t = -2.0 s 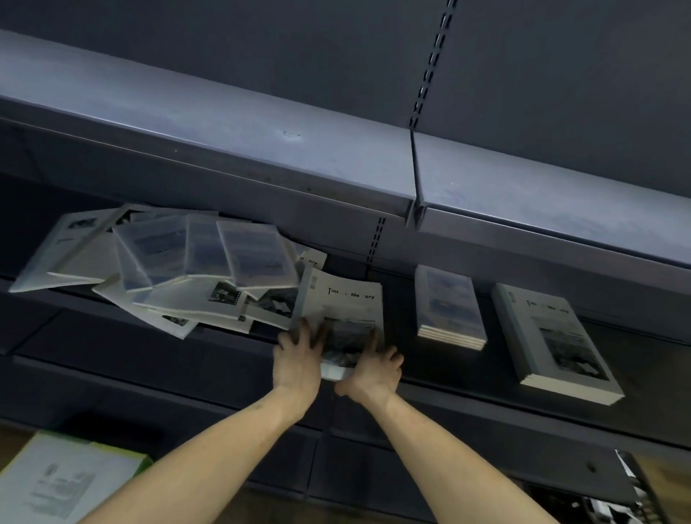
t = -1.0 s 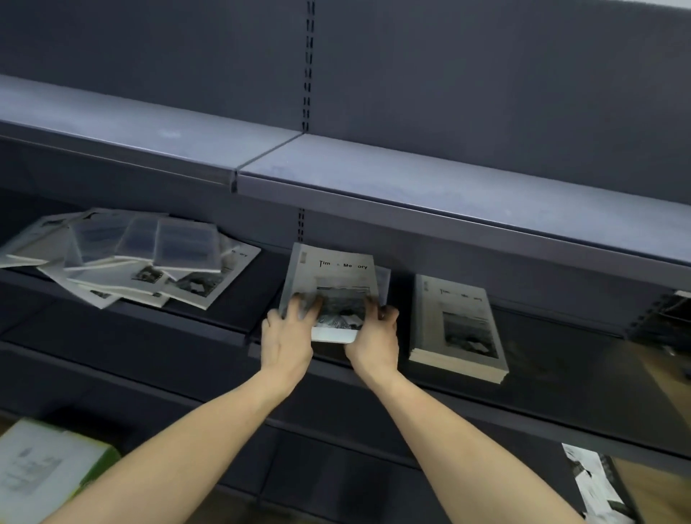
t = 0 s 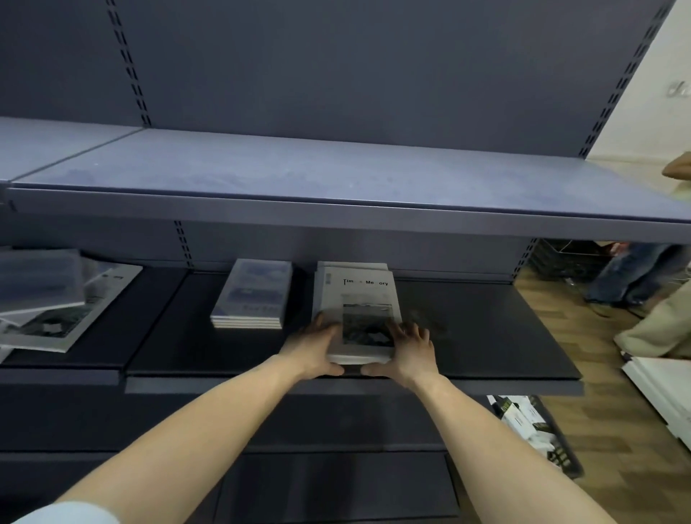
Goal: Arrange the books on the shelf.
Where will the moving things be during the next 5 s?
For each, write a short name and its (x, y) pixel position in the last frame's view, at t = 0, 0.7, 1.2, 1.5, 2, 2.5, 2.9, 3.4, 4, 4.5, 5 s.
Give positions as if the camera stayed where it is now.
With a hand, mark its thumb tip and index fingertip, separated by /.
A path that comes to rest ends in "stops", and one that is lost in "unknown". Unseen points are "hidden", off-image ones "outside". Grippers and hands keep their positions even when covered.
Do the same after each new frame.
large white notebooks with landscape photo: (358, 310) (358, 298) (358, 299) (357, 296) (357, 296) (358, 297) (364, 298) stops
small notebook with frosted blue cover: (39, 280) (39, 280) (39, 280) (39, 280) (39, 280) (39, 280) (39, 280) (39, 280) (39, 280) (39, 280) (53, 291)
left hand: (343, 370)/(343, 325) (339, 345)/(331, 301) (330, 342)/(330, 305) (331, 343)/(329, 308) (324, 328)/(323, 326) (321, 331)/(330, 311) (303, 347)/(302, 315) (137, 377)/(143, 355) outside outside outside
right hand: (360, 368)/(387, 320) (369, 342)/(378, 307) (371, 344)/(388, 310) (376, 331)/(376, 311) (378, 331)/(382, 311) (375, 341)/(393, 308) (334, 348)/(345, 314) (172, 371)/(183, 337) (6, 385)/(22, 348) (8, 317)/(6, 282) (40, 335)/(33, 326)

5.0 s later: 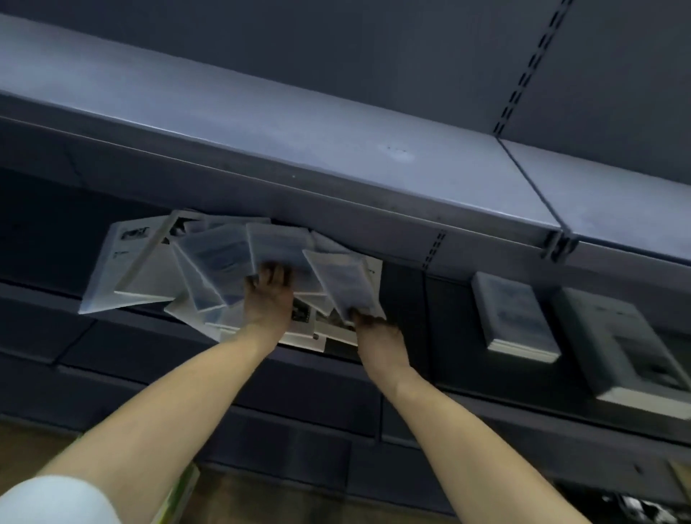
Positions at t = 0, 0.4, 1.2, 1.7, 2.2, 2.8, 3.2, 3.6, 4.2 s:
small notebook with frosted blue cover: (345, 283) (401, 327) (426, 350) (407, 353) (410, 349) (499, 335) (532, 345) (523, 327) (516, 317)
small notebook with frosted blue cover: (283, 257) (312, 273) (390, 337) (410, 349) (412, 344) (514, 332) (542, 340) (532, 323) (523, 310)
left hand: (280, 293)/(286, 265) (312, 305)/(319, 282) (392, 387)/(400, 363) (406, 398)/(396, 357) (394, 388)/(400, 342) (480, 371)/(489, 329) (538, 385)/(535, 340) (526, 355)/(514, 327) (497, 342)/(511, 319)
right hand: (372, 337)/(354, 323) (432, 395)/(420, 372) (434, 418)/(439, 370) (431, 401)/(444, 360) (432, 406)/(447, 354) (506, 383)/(552, 340) (557, 385)/(575, 349) (559, 364)/(565, 333) (543, 354)/(554, 319)

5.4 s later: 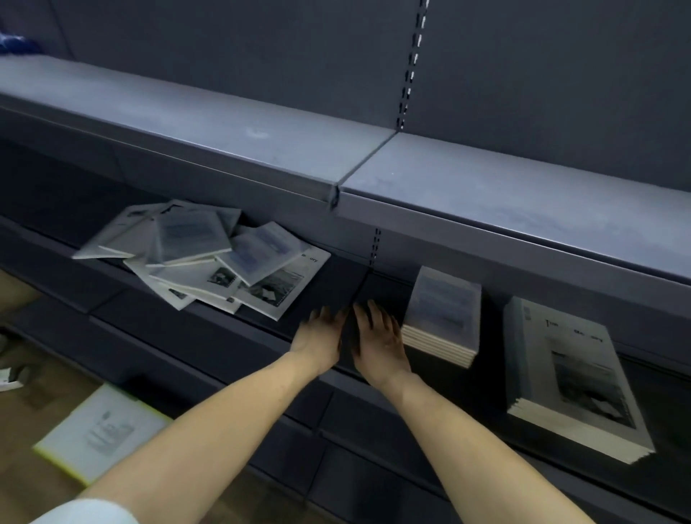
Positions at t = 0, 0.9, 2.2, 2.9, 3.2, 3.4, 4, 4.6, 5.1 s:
small notebook with frosted blue cover: (260, 252) (260, 251) (281, 272) (284, 291) (284, 294) (287, 292) (312, 320) (332, 357) (326, 346)
small notebook with frosted dark picture cover: (192, 234) (192, 234) (256, 259) (274, 281) (275, 284) (279, 284) (307, 314) (333, 351) (325, 339)
left hand: (338, 337)/(346, 301) (219, 301)/(232, 279) (233, 286)/(254, 264) (241, 304)/(264, 283) (246, 316)/(268, 284) (252, 313)/(269, 283) (273, 343)/(284, 316) (332, 413)/(320, 350) (308, 407)/(306, 335)
right hand: (354, 336)/(358, 299) (231, 287)/(248, 256) (254, 306)/(266, 302) (256, 320)/(299, 286) (255, 318)/(304, 289) (247, 311)/(310, 291) (328, 354)/(335, 319) (325, 407)/(346, 364) (300, 401)/(327, 353)

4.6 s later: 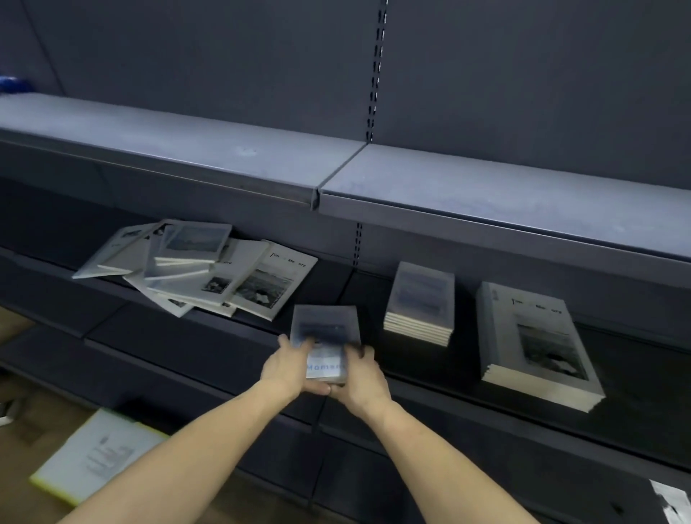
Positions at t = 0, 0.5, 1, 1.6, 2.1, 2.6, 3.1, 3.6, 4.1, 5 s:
small notebook with frosted blue cover: (326, 348) (315, 337) (305, 350) (302, 348) (300, 362) (286, 324) (297, 330) (284, 324) (286, 326) (301, 325)
small notebook with frosted dark picture cover: (326, 340) (313, 328) (308, 314) (320, 304) (328, 319) (336, 304) (322, 311) (323, 324) (325, 324) (304, 314)
left hand: (329, 393)/(315, 339) (307, 391)/(301, 329) (299, 351)/(298, 320) (298, 384)/(307, 325) (266, 373)/(286, 367) (303, 360)/(303, 334) (265, 318)/(276, 304) (295, 343)/(281, 307) (302, 328)/(301, 318) (293, 366)/(291, 317)
right hand: (322, 388)/(339, 350) (300, 385)/(321, 342) (310, 377)/(333, 328) (308, 374)/(326, 328) (309, 360)/(324, 317) (327, 327)/(329, 319) (334, 346)/(325, 330) (339, 385)/(317, 357) (331, 386)/(311, 358) (305, 364)/(326, 324)

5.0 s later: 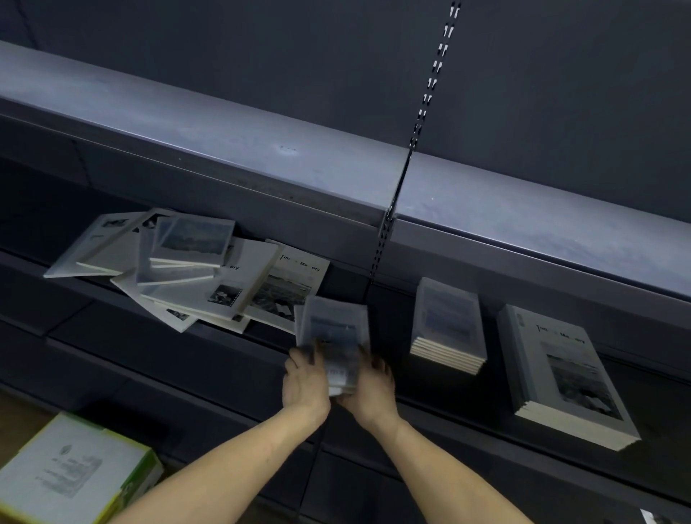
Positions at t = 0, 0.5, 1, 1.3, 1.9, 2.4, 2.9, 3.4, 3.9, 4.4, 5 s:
small notebook with frosted blue cover: (324, 348) (348, 335) (440, 334) (456, 338) (461, 331) (457, 325) (454, 317) hidden hidden hidden hidden
small notebook with frosted dark picture cover: (335, 340) (353, 330) (444, 329) (458, 332) (463, 325) (457, 319) (453, 311) stops
left hand: (315, 394)/(312, 338) (328, 365)/(329, 330) (412, 349)/(414, 322) (426, 374)/(434, 330) (435, 355)/(442, 332) (431, 346)/(439, 322) (434, 345)/(448, 310) (421, 340)/(433, 306) (306, 337)/(292, 299) (230, 323)/(256, 295) (212, 302)/(225, 293)
right hand: (330, 394)/(351, 347) (354, 371)/(368, 340) (441, 371)/(468, 345) (450, 370)/(462, 351) (456, 365)/(488, 334) (455, 360)/(477, 322) (456, 351)/(465, 308) (435, 354)/(446, 314) (347, 330)/(362, 301) (271, 331)/(277, 304) (281, 328)/(283, 328)

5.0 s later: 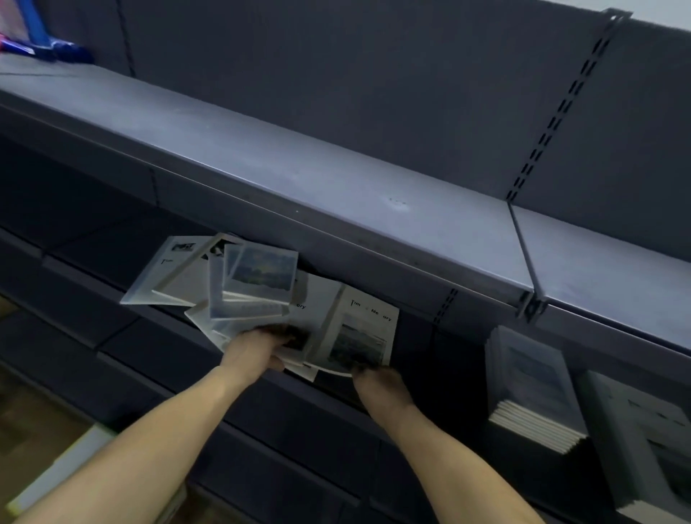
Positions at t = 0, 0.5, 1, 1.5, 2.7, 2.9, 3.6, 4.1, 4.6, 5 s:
large white notebook with landscape photo: (357, 332) (407, 382) (409, 387) (449, 389) (410, 394) (410, 394) (419, 414) (526, 459) outside outside
large white notebook with two small photos: (294, 317) (297, 321) (299, 326) (383, 381) (408, 386) (410, 387) (418, 406) (525, 447) outside outside
left hand: (286, 345)/(298, 336) (310, 355)/(311, 335) (300, 357)/(309, 352) (407, 455)/(423, 442) (361, 427)/(364, 373) (347, 410)/(359, 378) (354, 462)/(369, 403) outside/(468, 470) outside/(658, 522) outside/(669, 505)
right hand: (356, 382)/(357, 380) (438, 446)/(428, 433) (440, 456)/(424, 436) (428, 459)/(438, 413) (400, 461)/(439, 401) (402, 462)/(438, 403) (426, 496)/(459, 425) outside/(584, 498) outside outside

